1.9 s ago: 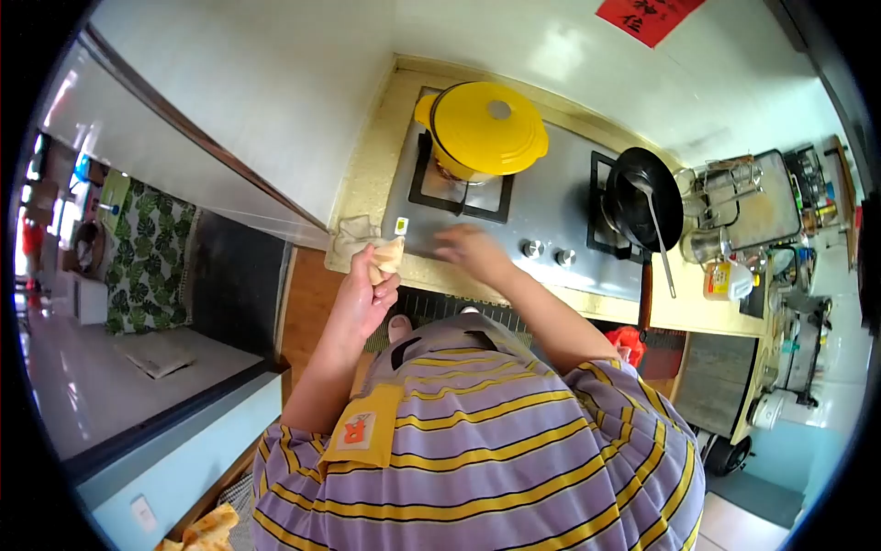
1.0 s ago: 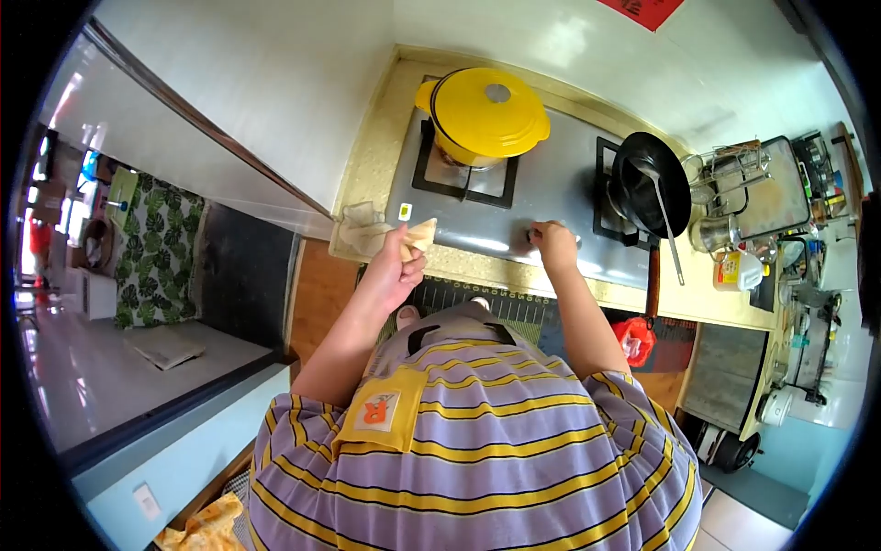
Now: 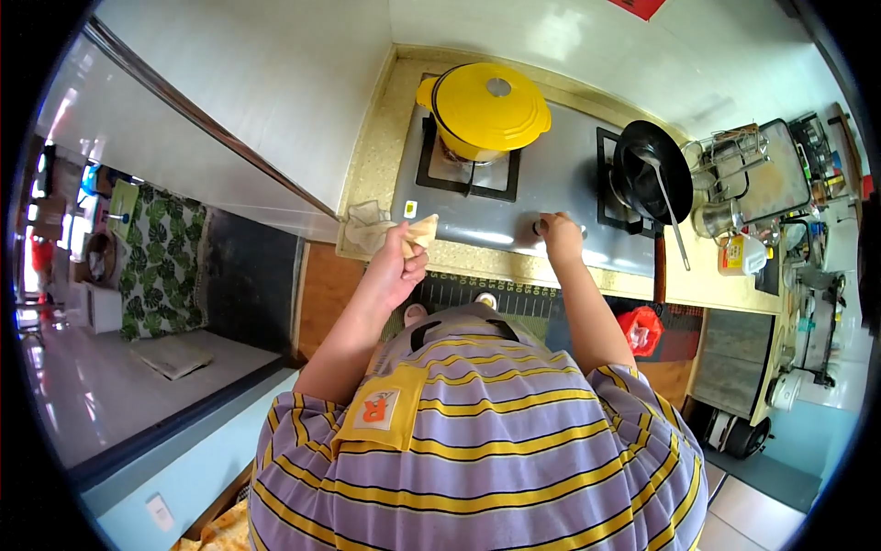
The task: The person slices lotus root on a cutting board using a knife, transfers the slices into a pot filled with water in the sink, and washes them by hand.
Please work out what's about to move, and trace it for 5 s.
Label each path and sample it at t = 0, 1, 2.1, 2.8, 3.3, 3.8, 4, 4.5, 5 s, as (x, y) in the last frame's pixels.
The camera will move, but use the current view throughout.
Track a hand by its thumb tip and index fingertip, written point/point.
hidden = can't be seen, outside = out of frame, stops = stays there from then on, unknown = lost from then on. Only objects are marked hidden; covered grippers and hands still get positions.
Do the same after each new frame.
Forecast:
stack of lotus root slices: (420, 233) (418, 239) (523, 265) (525, 290) (532, 293) (537, 307) (560, 330) (706, 438) (770, 438)
left hand: (404, 221)/(414, 243) (402, 224)/(418, 239) (514, 250)/(524, 265) (518, 272)/(533, 282) (526, 276)/(537, 289) (531, 289)/(540, 298) (560, 309)/(563, 317) (719, 421)/(707, 431) (777, 432)/(769, 430)
right hand: (543, 231)/(542, 216) (543, 229)/(542, 217) (545, 232)/(549, 220) (542, 232)/(545, 221) (546, 237)/(549, 226) (554, 247)/(559, 235) (558, 273)/(564, 266) (705, 453)/(711, 441) (765, 449)/(772, 444)

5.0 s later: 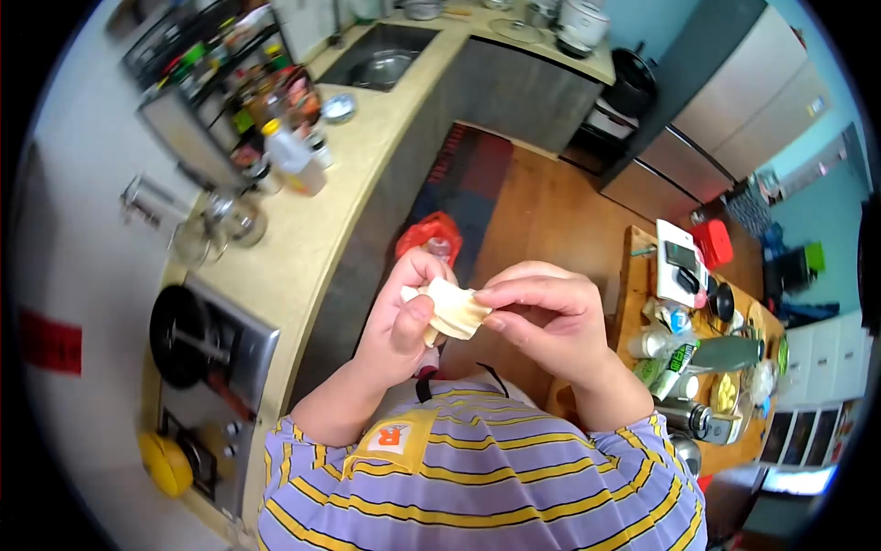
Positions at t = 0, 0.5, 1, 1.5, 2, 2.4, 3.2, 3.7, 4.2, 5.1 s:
stack of lotus root slices: (452, 309) (661, 75) (669, 28) (711, 49) (770, 111) (797, 157) (825, 228) (831, 278) (832, 307) (799, 347)
left hand: (423, 299)/(441, 288) (645, 107)/(628, 89) (655, 40)/(648, 41) (700, 63)/(697, 59) (758, 117)/(756, 119) (786, 161)/(786, 166) (816, 231)/(814, 238) (822, 280)/(818, 285) (822, 312)/(819, 316) (790, 355)/(788, 354)
right hand: (488, 322)/(478, 300) (651, 116)/(656, 109) (669, 56)/(666, 51) (705, 70)/(709, 66) (761, 127)/(766, 129) (786, 169)/(790, 170) (813, 234)/(817, 237) (819, 281)/(822, 284) (821, 311)/(823, 313) (748, 386)/(739, 387)

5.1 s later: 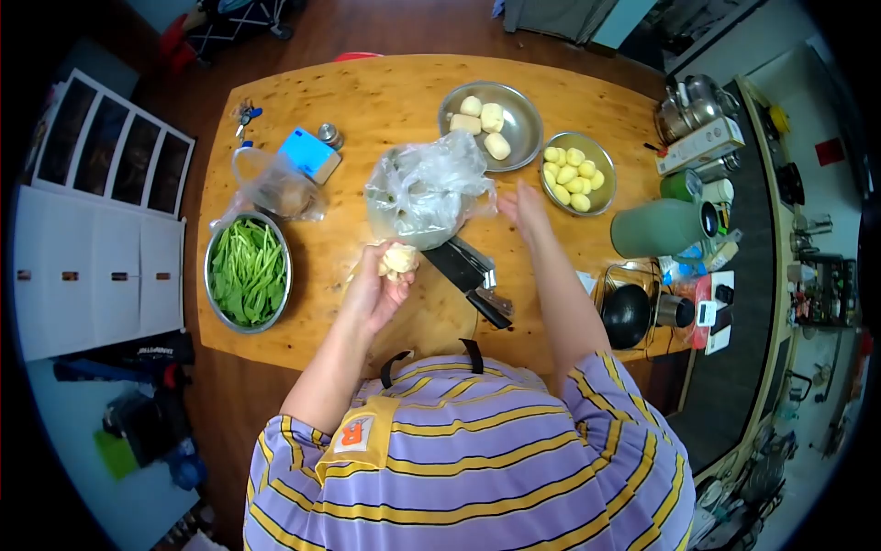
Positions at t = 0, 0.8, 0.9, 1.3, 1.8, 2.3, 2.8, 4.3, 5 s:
stack of lotus root slices: (399, 259) (264, 278) (245, 294) (225, 331) (230, 326) (235, 319) stops
steel colander with peeled lotus root: (490, 127) (475, 147) (432, 192) (353, 282) (360, 294) (323, 270) (296, 264) (283, 277) (336, 287)
small clear plastic bag: (475, 197) (443, 249) (423, 290) (418, 296) (411, 304) (406, 310) (490, 249) hidden hidden
handful of loose lotus root pieces: (395, 281) (395, 281) (395, 281) (395, 281) (395, 281) (395, 281) (395, 281) (382, 285) (409, 314)
left hand: (384, 242)/(400, 244) (272, 262)/(286, 258) (255, 274)/(268, 269) (239, 305)/(253, 300) (329, 298)/(327, 276) (283, 311)/(267, 287) (269, 321)/(255, 304) (260, 331)/(247, 319) (296, 329)/(277, 303)
right hand: (519, 180)/(514, 184) (539, 189)/(535, 169) (501, 220)/(496, 195) (410, 290)/(408, 260) (416, 309)/(415, 273) (390, 292)/(389, 255) (503, 256)/(492, 238) (382, 321)/(370, 295) (383, 310)/(374, 292)

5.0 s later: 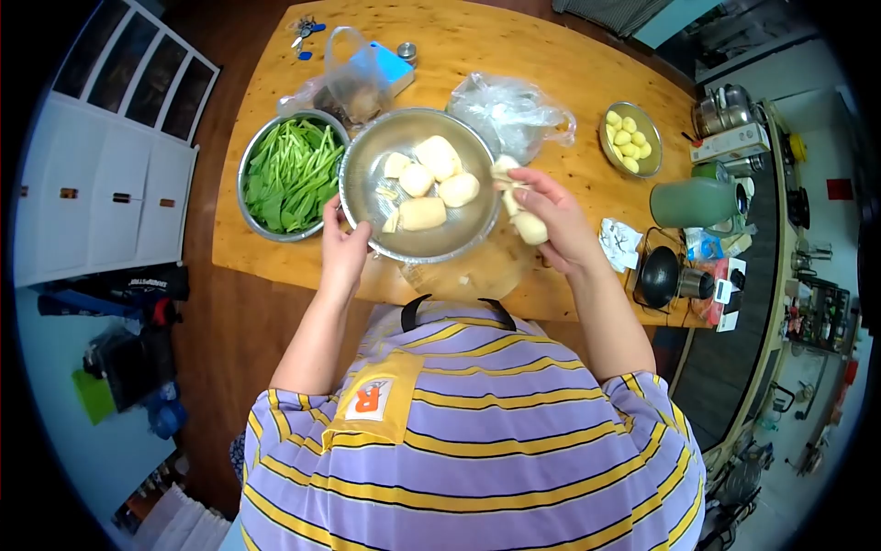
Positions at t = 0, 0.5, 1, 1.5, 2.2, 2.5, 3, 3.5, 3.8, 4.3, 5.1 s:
steel colander with peeled lotus root: (420, 185) (481, 221) (478, 217) (485, 201) (406, 213) (349, 243) (360, 251) (294, 247) (282, 248) (302, 258) (377, 185)
handful of loose lotus root pieces: (520, 209) (523, 243) (518, 216) (495, 203) (377, 140) stops
left hand: (368, 224)/(346, 194) (397, 254)/(383, 196) (392, 255)/(378, 200) (392, 245)/(376, 189) (333, 279)/(305, 228) (307, 310)/(275, 277) (298, 321)/(263, 277) (265, 313)/(244, 300) (262, 319)/(247, 313) (279, 326)/(258, 316) (333, 235)/(311, 217)
right hand: (518, 187)/(505, 172) (609, 169)/(513, 165) (642, 158)/(518, 151) (532, 238)/(486, 141) (546, 135)/(540, 116) (462, 185)/(455, 174) (414, 200)/(398, 196) (450, 204)/(446, 197) (415, 235)/(410, 221) (413, 188)/(411, 179) (466, 278)/(464, 275)

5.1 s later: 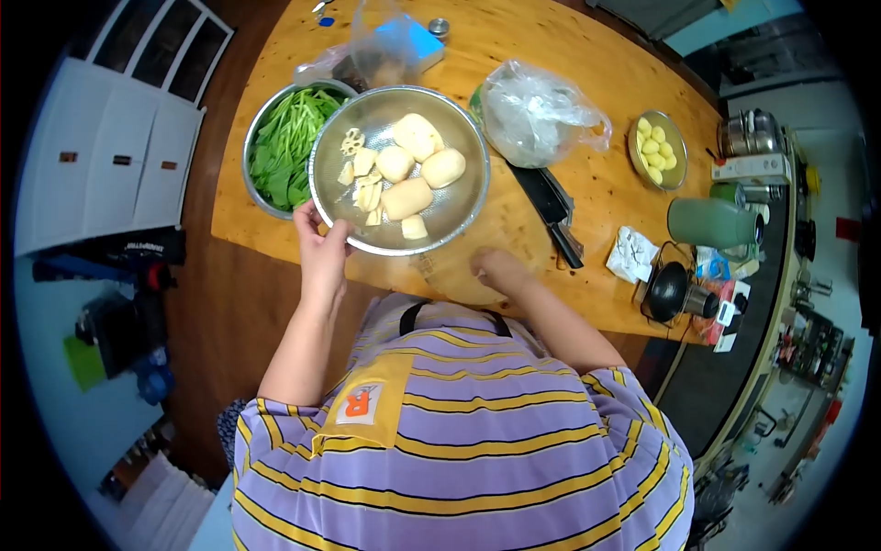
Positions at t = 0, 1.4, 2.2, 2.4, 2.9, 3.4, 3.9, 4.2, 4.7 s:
steel colander with peeled lotus root: (399, 171) (433, 129) (431, 120) stops
long peeled lotus root segment: (406, 198) (406, 198) (461, 111) (478, 158) (501, 246) (500, 249) (495, 242) (495, 241) (496, 251)
dark-bladed kitchen knife: (542, 197) (542, 197) (539, 190) (542, 189) (539, 217) (528, 232) (518, 244) (511, 240) (495, 228)
left hand: (347, 223)/(323, 201) (405, 171)/(391, 173) (455, 138)/(451, 117) (470, 165)/(465, 138) (489, 254)/(498, 237) (499, 259)/(496, 244) (495, 248)/(489, 238) (496, 247)/(489, 237) (496, 260)/(493, 253)
right hand: (480, 274)/(478, 271) (483, 165)/(487, 150) (558, 241)/(556, 206) (560, 238)/(556, 210) (574, 255)/(569, 239) (559, 266)/(555, 253) (561, 275)/(562, 267) (551, 272)/(558, 269) (530, 256)/(537, 254)

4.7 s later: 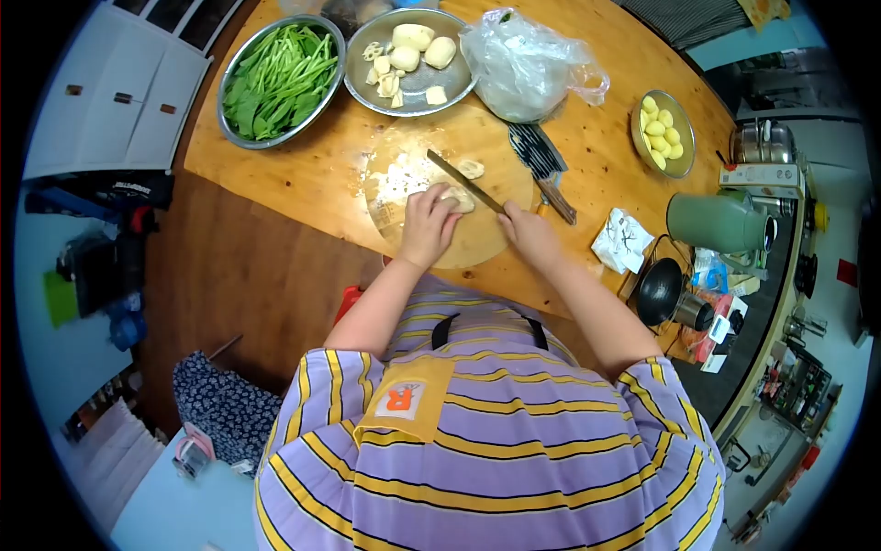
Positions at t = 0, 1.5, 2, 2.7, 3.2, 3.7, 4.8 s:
long peeled lotus root segment: (456, 198) (450, 199) (445, 202) (442, 197) (443, 205) (440, 207) (432, 212)
dark-bladed kitchen knife: (464, 180) (467, 175) (463, 199) (454, 166) (471, 203) (445, 198) (453, 209)
left hand: (459, 215)/(455, 205) (454, 214)/(452, 201) (449, 216)/(451, 208) (446, 211)/(440, 194) (450, 217)/(436, 204) (450, 219)/(435, 206) (434, 218)/(430, 214)
right hand: (501, 217)/(510, 218) (506, 214)/(518, 214) (517, 228)/(527, 225) (497, 202)/(509, 198) (522, 230)/(531, 226) (489, 228)/(498, 228) (503, 238)/(514, 237)

